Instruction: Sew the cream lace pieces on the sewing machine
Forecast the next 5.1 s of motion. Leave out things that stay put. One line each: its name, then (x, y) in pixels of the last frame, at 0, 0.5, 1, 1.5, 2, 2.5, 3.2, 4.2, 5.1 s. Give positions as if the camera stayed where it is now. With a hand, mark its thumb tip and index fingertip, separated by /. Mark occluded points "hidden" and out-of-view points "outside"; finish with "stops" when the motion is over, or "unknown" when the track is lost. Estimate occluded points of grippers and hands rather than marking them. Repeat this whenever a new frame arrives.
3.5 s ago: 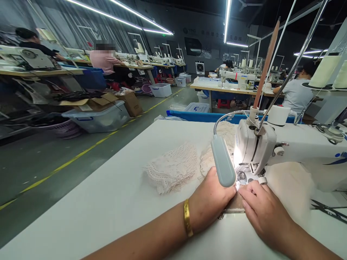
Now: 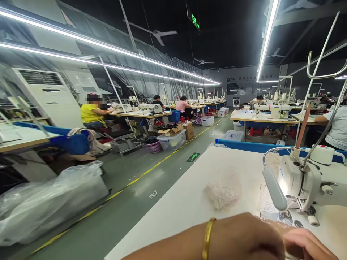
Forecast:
cream lace piece: (277, 235) outside outside outside outside outside outside (267, 235) (276, 239)
left hand: (275, 258)/outside (294, 253)/(288, 246) (292, 235)/(287, 241) (293, 232)/(287, 239) (295, 232)/(291, 238) (292, 228)/(287, 242) (296, 242)/(291, 257) (276, 197)/(269, 200) (282, 214)/(278, 225)

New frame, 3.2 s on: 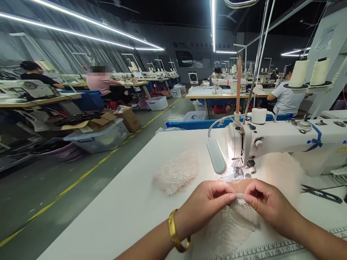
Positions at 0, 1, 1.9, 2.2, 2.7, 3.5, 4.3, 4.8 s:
cream lace piece: (233, 220) (221, 200) (227, 200) (228, 197) (229, 194) (229, 186) (227, 181) (227, 180)
left hand: (238, 198)/(235, 210) (229, 166)/(223, 170) (233, 178)/(230, 188) (231, 181)/(232, 186) (236, 189)/(234, 182) (233, 186)/(235, 180) (232, 185)/(233, 194) (231, 182)/(232, 188)
right hand: (243, 198)/(249, 205) (251, 198)/(241, 203) (251, 197)/(236, 197) (250, 196)/(234, 196) (251, 196)/(234, 195) (250, 195)/(238, 198) (245, 192)/(234, 190) (248, 190)/(244, 199)

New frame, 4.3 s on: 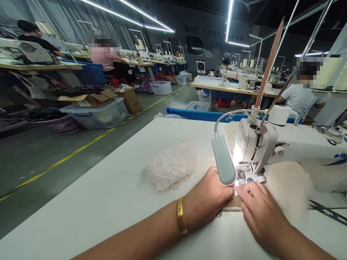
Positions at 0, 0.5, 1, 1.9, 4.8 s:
cream lace piece: (228, 185) (228, 184) (230, 179) (230, 169) (214, 172)
left hand: (234, 191)/(233, 201) (233, 186)/(232, 194) (234, 188)/(234, 198) (235, 179)/(234, 185) (176, 153)/(172, 160)
right hand: (248, 200)/(235, 196) (250, 199)/(245, 208) (250, 199)/(235, 195) (250, 191)/(241, 180) (247, 203)/(239, 200)

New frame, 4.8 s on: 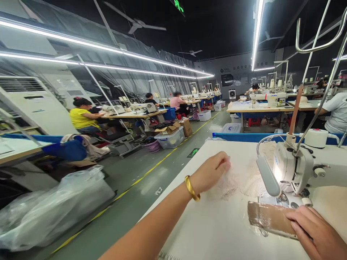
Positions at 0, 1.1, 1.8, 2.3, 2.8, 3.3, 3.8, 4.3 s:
cream lace piece: (223, 177) (277, 242) (286, 241) (287, 246) (289, 243) (288, 246) (266, 228) (267, 221)
left hand: (229, 166)/(227, 171) (266, 214)/(266, 222) (282, 208)/(281, 219) (286, 216)/(281, 223) unknown
right hand: (293, 224)/(284, 220) (291, 234)/(293, 247) (287, 225)/(289, 231) (287, 222)/(291, 224) (290, 215)/(294, 221) (291, 218)/(299, 229) (287, 226)/(299, 242) (298, 228)/(286, 229)

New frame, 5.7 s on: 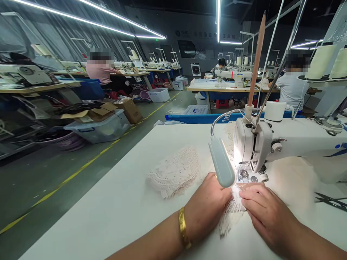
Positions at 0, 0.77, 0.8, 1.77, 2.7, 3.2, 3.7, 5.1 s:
cream lace piece: (231, 208) (231, 208) (231, 208) (232, 200) (230, 198) (227, 188) (228, 185) (227, 181)
left hand: (228, 192)/(227, 206) (229, 194)/(232, 199) (229, 194)/(232, 199) (235, 192)/(239, 183) (234, 189)/(238, 183) (234, 191)/(236, 202) (237, 192)/(238, 203) (235, 189)/(239, 197)
right hand: (255, 207)/(238, 205) (256, 208)/(239, 205) (256, 208)/(239, 205) (254, 204)/(243, 205) (254, 203)/(243, 204) (254, 203)/(245, 208) (254, 203)/(239, 204) (252, 200)/(247, 208)

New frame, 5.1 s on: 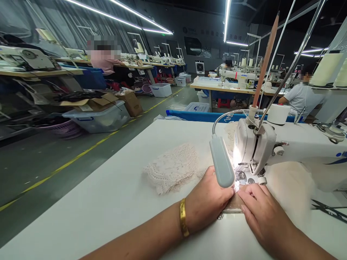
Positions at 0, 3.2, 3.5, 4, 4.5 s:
cream lace piece: hidden (185, 208) (226, 237) (236, 232) (236, 227)
left hand: (232, 191)/(235, 199) (188, 191)/(190, 198) (236, 199)/(232, 209) (245, 200)/(237, 206) (241, 195)/(236, 206)

